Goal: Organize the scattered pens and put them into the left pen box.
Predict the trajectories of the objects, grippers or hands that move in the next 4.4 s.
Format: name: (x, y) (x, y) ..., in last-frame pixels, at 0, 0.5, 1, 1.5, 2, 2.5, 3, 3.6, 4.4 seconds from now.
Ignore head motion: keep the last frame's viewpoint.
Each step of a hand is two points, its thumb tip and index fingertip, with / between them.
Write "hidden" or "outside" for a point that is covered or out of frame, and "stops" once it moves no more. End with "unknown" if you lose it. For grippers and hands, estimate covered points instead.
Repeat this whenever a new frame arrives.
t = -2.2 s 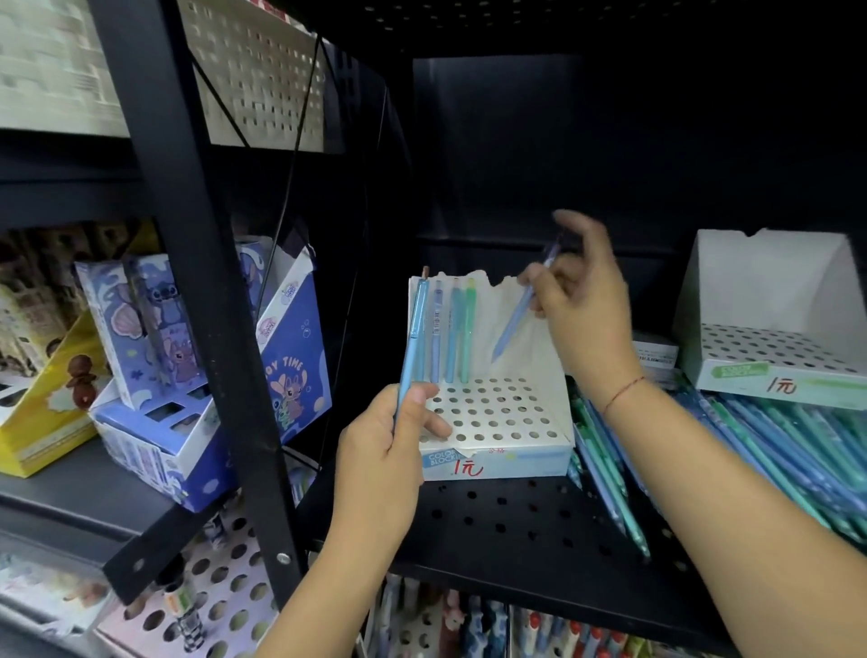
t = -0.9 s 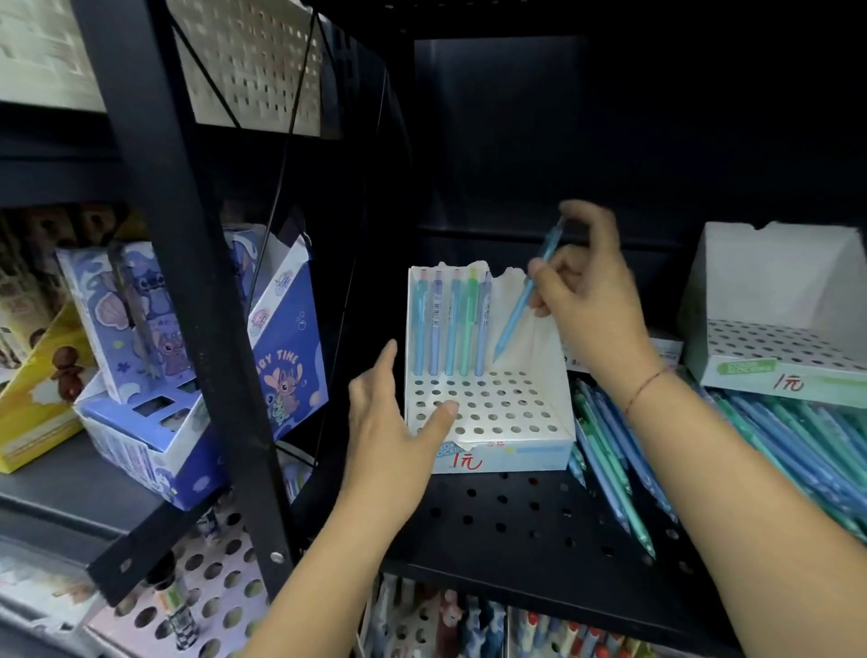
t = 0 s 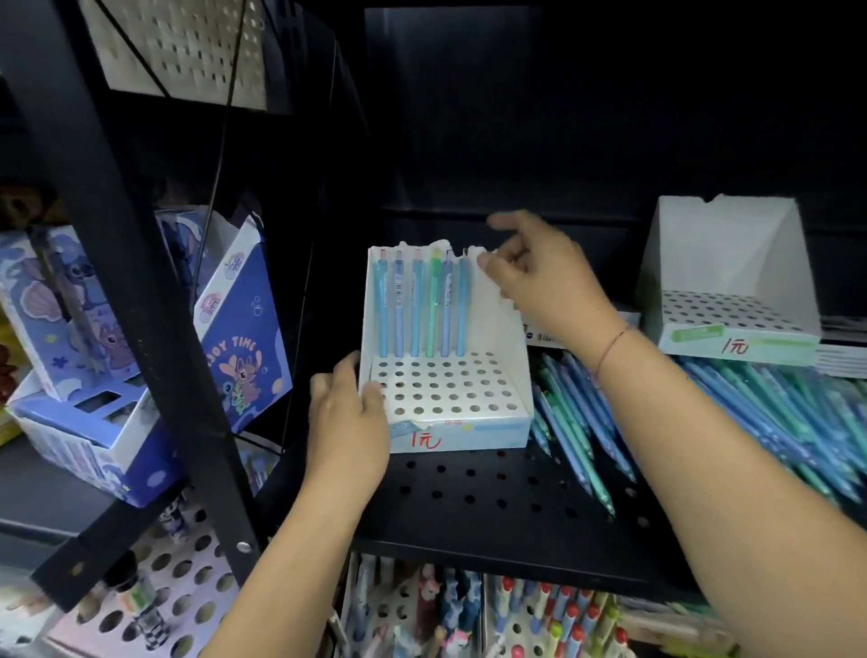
green pen: hidden hidden hidden (599, 434) (603, 401) (619, 372) (496, 325) (508, 250) (488, 303)
periwinkle blue pen: hidden hidden hidden hidden (596, 343) (630, 336) (499, 285) (417, 289) (435, 301)
light blue pen: hidden hidden hidden hidden (593, 351) (614, 326) (483, 295) (405, 294) (427, 307)
periwinkle blue pen: hidden hidden hidden hidden (590, 343) (615, 338) (477, 288) (395, 302) (417, 314)
left hand: (366, 372)/(360, 340) (335, 380)/(335, 355) (364, 375)/(346, 359) (361, 373)/(346, 358) (366, 374)/(355, 361) (402, 372)/(392, 358) (490, 329)/(509, 334) (418, 329)/(442, 327) (438, 356)/(464, 357)
right hand: (480, 251)/(483, 224) (527, 404)/(581, 400) (521, 420)/(563, 403) (525, 390)/(554, 371) (549, 340)/(577, 346) (572, 337)/(589, 358) (442, 299)/(465, 311) (503, 196)/(520, 161) (487, 249)/(479, 226)

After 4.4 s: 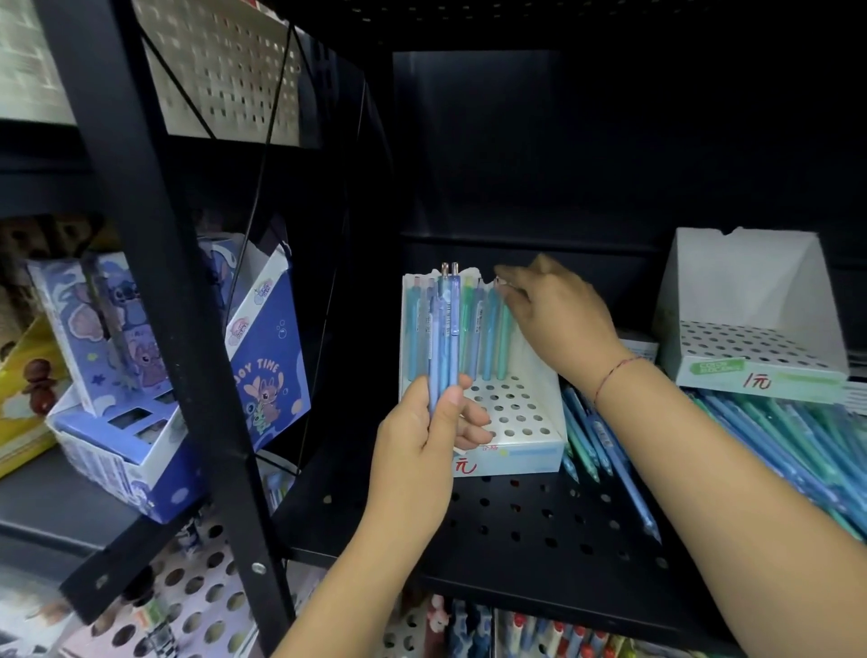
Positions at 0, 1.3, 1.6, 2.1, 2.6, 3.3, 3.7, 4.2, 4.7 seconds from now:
periwinkle blue pen: (454, 332) (526, 330) (523, 330) (529, 334) (529, 334) (529, 334) (529, 334) (529, 334) hidden
light blue pen: (444, 335) (453, 338) (452, 338) (461, 341) (546, 314) (532, 330) (527, 330) (527, 332) (501, 336)
periwinkle blue pen: (435, 342) (446, 345) (445, 345) (454, 351) stops
right hand: (504, 278)/(497, 255) (526, 274)/(536, 249) (529, 278)/(527, 277) (472, 287)/(445, 286) (566, 245)/(555, 239) (533, 272)/(537, 259) (536, 270)/(535, 263) (539, 276)/(531, 273) (481, 289)/(467, 280)

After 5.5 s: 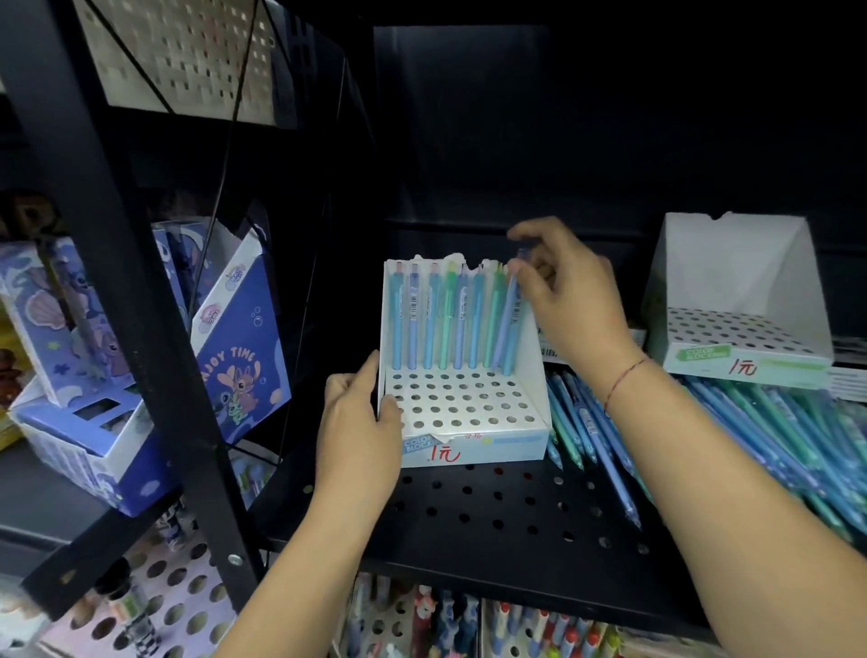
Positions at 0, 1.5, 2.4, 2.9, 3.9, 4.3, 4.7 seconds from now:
periwinkle blue pen: (508, 312) (473, 326) (473, 326) (473, 326) (473, 326) hidden hidden
periwinkle blue pen: hidden hidden (613, 435) (623, 424) (625, 380) (502, 324) (508, 265)
light blue pen: hidden hidden (602, 439) (613, 427) (612, 372) (489, 319) (403, 316)
mint green pen: hidden hidden hidden (631, 433) (594, 368) (469, 311) (391, 311)
left hand: (383, 386)/(380, 337) (348, 392)/(350, 361) (348, 391)/(348, 361) (347, 390)/(349, 362) (397, 376)/(359, 345) (486, 366)/(514, 372) (406, 362)/(425, 389)
right hand: (514, 259)/(511, 235) (553, 426)/(605, 416) (550, 422)/(584, 378) (557, 407)/(585, 400) (575, 344)/(577, 365) (442, 301)/(466, 321) (494, 216)/(473, 249)

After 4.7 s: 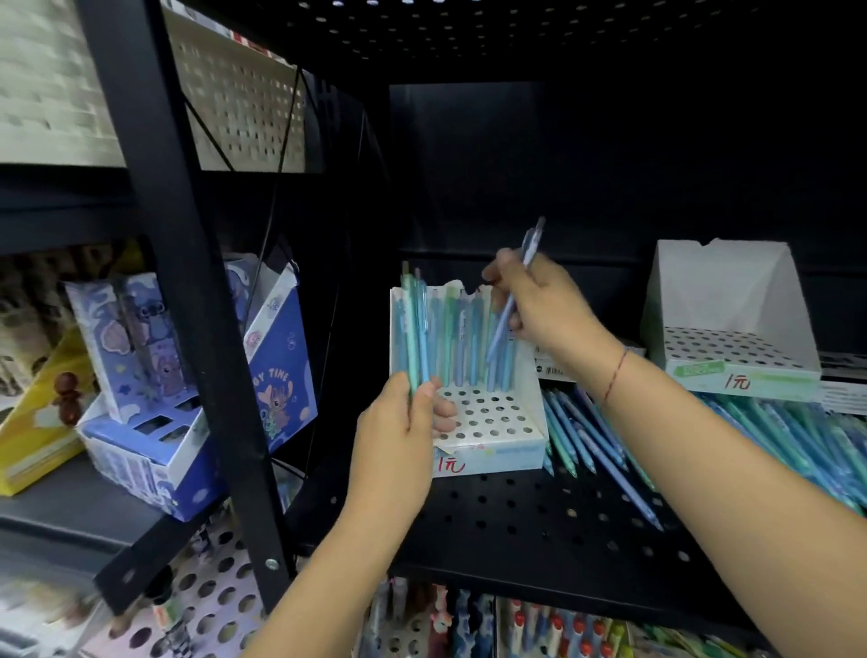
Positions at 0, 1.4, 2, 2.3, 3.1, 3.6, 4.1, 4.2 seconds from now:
periwinkle blue pen: (515, 292) (478, 345) stops
light blue pen: (421, 339) (431, 346) (504, 318) (470, 341) (464, 344) hidden hidden hidden
mint green pen: (410, 335) (412, 344) (412, 346) (408, 345) (409, 346) (463, 324) (443, 353) (443, 354)
left hand: (425, 380)/(442, 405) (433, 397)/(453, 410) (432, 400)/(457, 391) (432, 397)/(457, 392) (434, 397)/(459, 397) (422, 394)/(395, 341) (430, 421)/(395, 355) (428, 420)/(394, 356)
right hand: (501, 249)/(482, 278) (479, 302)/(471, 274) (520, 269)/(509, 255) (479, 296)/(471, 279) (467, 307)/(460, 289) (485, 276)/(488, 239) (451, 314)/(444, 284) (453, 308)/(445, 280)

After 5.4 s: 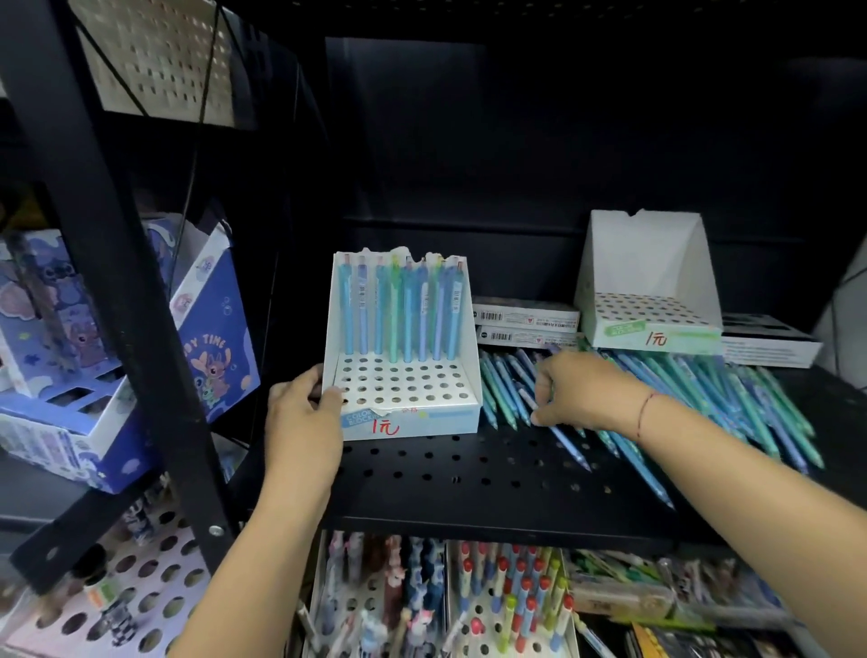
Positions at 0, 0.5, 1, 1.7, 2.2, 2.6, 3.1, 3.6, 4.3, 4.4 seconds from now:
periwinkle blue pen: hidden hidden hidden (537, 388) (497, 319) (417, 303) (409, 289) (401, 311) hidden hidden
light blue pen: hidden hidden hidden (530, 386) (482, 311) (408, 286) (336, 312) (344, 315) (368, 313) (372, 316)
light blue pen: hidden hidden hidden (524, 384) (475, 309) (401, 285) (323, 307) (334, 312) (356, 309) (363, 311)
light blue pen: hidden hidden hidden (516, 384) (464, 303) (385, 274) (311, 301) (321, 306) (344, 303) (349, 304)
left hand: (324, 379)/(325, 357) (321, 379)/(328, 358) (321, 380)/(329, 358) (328, 377)/(333, 357) (364, 350)/(359, 320) (398, 309)/(425, 317) (334, 344)/(360, 345) (341, 348)/(367, 345) (356, 350)/(382, 348) (359, 350)/(385, 352)
right hand: (530, 418)/(545, 410) (541, 390)/(569, 376) (483, 376)/(527, 375) (506, 384)/(532, 376) (459, 313)/(480, 327) (386, 281)/(400, 305) (401, 261)/(415, 200) (396, 287)/(391, 229) (389, 272)/(380, 255) (375, 289)/(369, 270)

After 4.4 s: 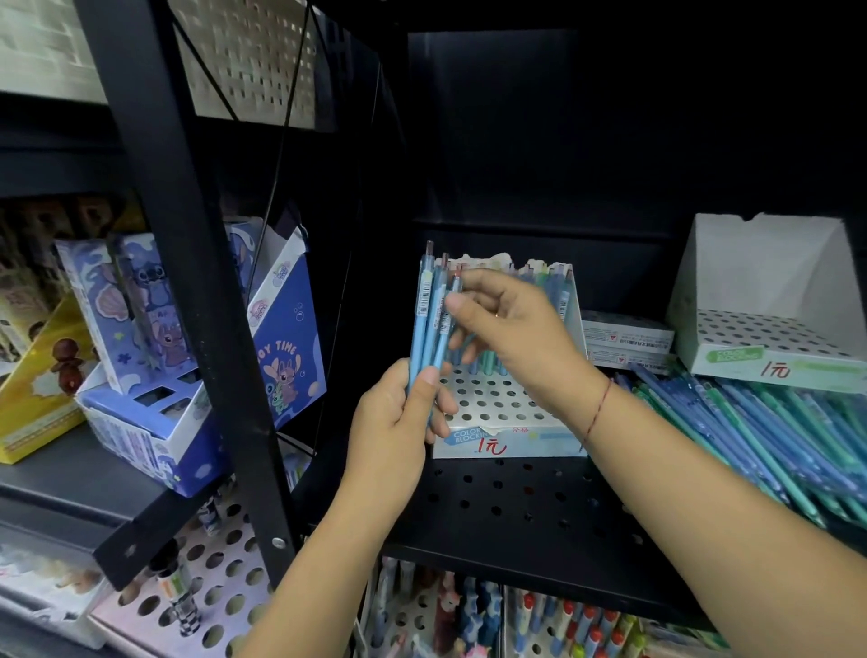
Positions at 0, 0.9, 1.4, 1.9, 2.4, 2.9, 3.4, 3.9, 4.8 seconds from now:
light blue pen: (446, 330) (472, 316) (457, 326) stops
light blue pen: (435, 323) (400, 318) (413, 318) (441, 316) (466, 307) (446, 322) hidden hidden hidden
light blue pen: (421, 315) (389, 312) (402, 313) (423, 315) (383, 317) (392, 318) (437, 331) (467, 314) (445, 329)
left hand: (429, 365)/(456, 369) (404, 359)/(431, 356) (414, 362)/(440, 358) (427, 364)/(454, 356) (399, 362)/(424, 350) (405, 364)/(431, 353) (436, 371)/(456, 392) (464, 406)/(435, 333) (458, 403)/(431, 335)
right hand: (448, 300)/(443, 278) (477, 279)/(489, 237) (466, 282)/(469, 241) (441, 293)/(439, 265) (472, 280)/(478, 233) (452, 295)/(447, 252) (437, 289)/(434, 253) (467, 275)/(478, 237) (450, 295)/(448, 249)

